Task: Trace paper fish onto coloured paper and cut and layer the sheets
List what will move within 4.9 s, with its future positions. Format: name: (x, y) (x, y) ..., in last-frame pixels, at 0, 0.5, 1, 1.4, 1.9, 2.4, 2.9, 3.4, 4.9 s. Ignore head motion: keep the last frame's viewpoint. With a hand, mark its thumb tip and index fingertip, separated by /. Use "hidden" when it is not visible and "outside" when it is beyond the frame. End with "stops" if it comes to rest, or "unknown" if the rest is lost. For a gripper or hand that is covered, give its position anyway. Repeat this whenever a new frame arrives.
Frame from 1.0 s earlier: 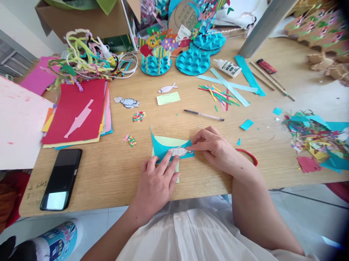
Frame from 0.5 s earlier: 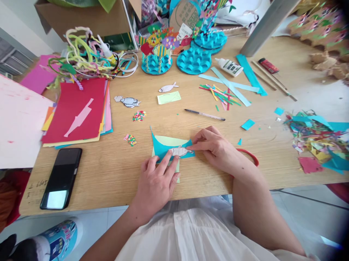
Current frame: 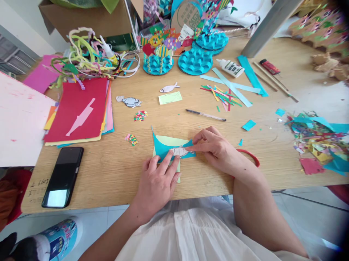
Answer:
white paper fish template: (180, 152) (178, 152) (166, 156) (166, 155) (166, 154) (166, 153) (166, 153) (166, 154) (169, 153)
left hand: (177, 172)/(180, 158) (173, 179)/(175, 161) (169, 181)/(169, 169) (168, 181)/(168, 170) (168, 180)/(169, 170) (169, 180)/(169, 165) (170, 179)/(169, 163) (170, 180)/(169, 162) (172, 179)/(167, 173)
right hand: (201, 147)/(183, 151) (201, 148)/(181, 153) (186, 153)/(168, 156) (184, 152)/(168, 155) (183, 156)/(170, 156) (180, 158)/(170, 154) (181, 158)/(170, 156) (181, 158)/(171, 156) (199, 144)/(187, 135)

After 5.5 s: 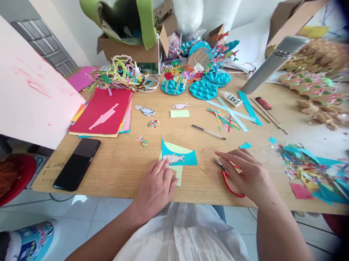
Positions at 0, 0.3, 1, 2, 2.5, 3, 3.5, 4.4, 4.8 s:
clear pen with black ends: (208, 132) (208, 132) (208, 130) (264, 145) (189, 131) (179, 139) (176, 141) (176, 141) (179, 139)
left hand: (176, 179)/(172, 173) (176, 178)/(172, 176) (177, 178)/(173, 176) (178, 179)/(174, 169) (178, 180)/(173, 174) (185, 177)/(177, 160) stops
right hand: (222, 161)/(213, 153) (195, 167)/(178, 159) (216, 133)/(210, 133) (260, 155)/(264, 135) (185, 130)/(178, 133) (172, 138)/(172, 144) (169, 143)/(169, 147) (169, 142)/(170, 147) (171, 141)/(172, 146)

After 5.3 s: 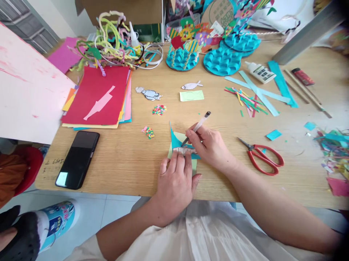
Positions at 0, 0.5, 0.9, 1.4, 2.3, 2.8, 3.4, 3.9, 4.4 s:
clear pen with black ends: (196, 129) (198, 128) (199, 128) (200, 128) (210, 134) (212, 134) stops
right hand: (187, 132)/(189, 138) (187, 137)/(188, 140) (189, 136)/(190, 139) (190, 136)/(191, 139) (196, 139)/(197, 142) (198, 139)/(200, 143) (197, 140)/(199, 144) (196, 141)/(198, 145) (199, 140)/(200, 144)

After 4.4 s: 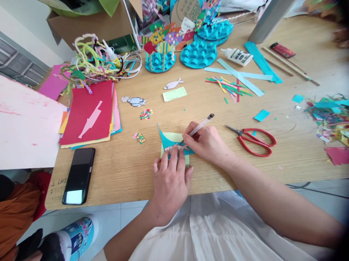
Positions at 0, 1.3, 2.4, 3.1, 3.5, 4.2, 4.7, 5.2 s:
clear pen with black ends: (196, 129) (201, 125) (208, 129) (210, 129) (209, 130) (207, 131) (211, 137) (211, 138)
left hand: (189, 166)/(183, 150) (190, 163)/(186, 149) (189, 162)/(187, 147) (189, 162)/(186, 147) (189, 162)/(186, 147) (189, 163)/(186, 148) (179, 161)/(187, 147) (179, 161)/(187, 147)
right hand: (185, 136)/(187, 140) (191, 135)/(193, 137) (195, 137)/(196, 139) (197, 137)/(199, 140) (197, 137)/(199, 141) (194, 139)/(197, 142) (196, 143)/(198, 146) (197, 144)/(200, 147)

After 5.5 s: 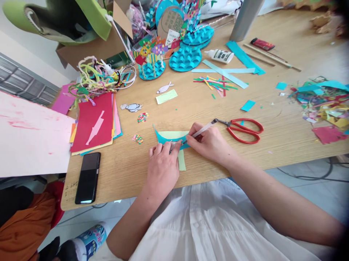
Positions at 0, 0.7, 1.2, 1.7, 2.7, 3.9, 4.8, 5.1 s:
clear pen with black ends: (198, 131) (204, 134) (182, 155) (178, 156) (179, 157) (186, 153) stops
left hand: (175, 155)/(181, 143) (159, 153)/(171, 129) (157, 151)/(173, 130) (156, 149)/(172, 129) (156, 149)/(173, 133) (166, 148)/(174, 140) (163, 150)/(173, 146) (166, 148)/(173, 140)
right hand: (188, 138)/(191, 140) (184, 140)/(186, 141) (172, 155)/(170, 158) (169, 156)/(167, 158) (170, 155)/(169, 158) (174, 153)/(176, 157) (177, 153)/(178, 157) (177, 153)/(178, 156)

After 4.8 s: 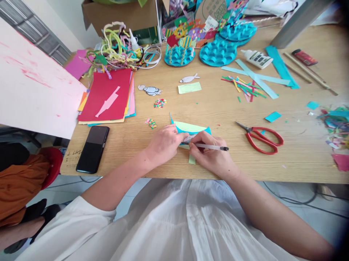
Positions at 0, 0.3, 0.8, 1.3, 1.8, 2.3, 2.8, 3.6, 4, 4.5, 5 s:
clear pen with black ends: (205, 146) (205, 146) (207, 146) (207, 145) (207, 142) (209, 143) (209, 144) (213, 141) (214, 140) (216, 139) (215, 142)
left hand: (176, 139)/(186, 138) (179, 138)/(188, 132) (180, 138)/(188, 133) (183, 138)/(188, 132) stops

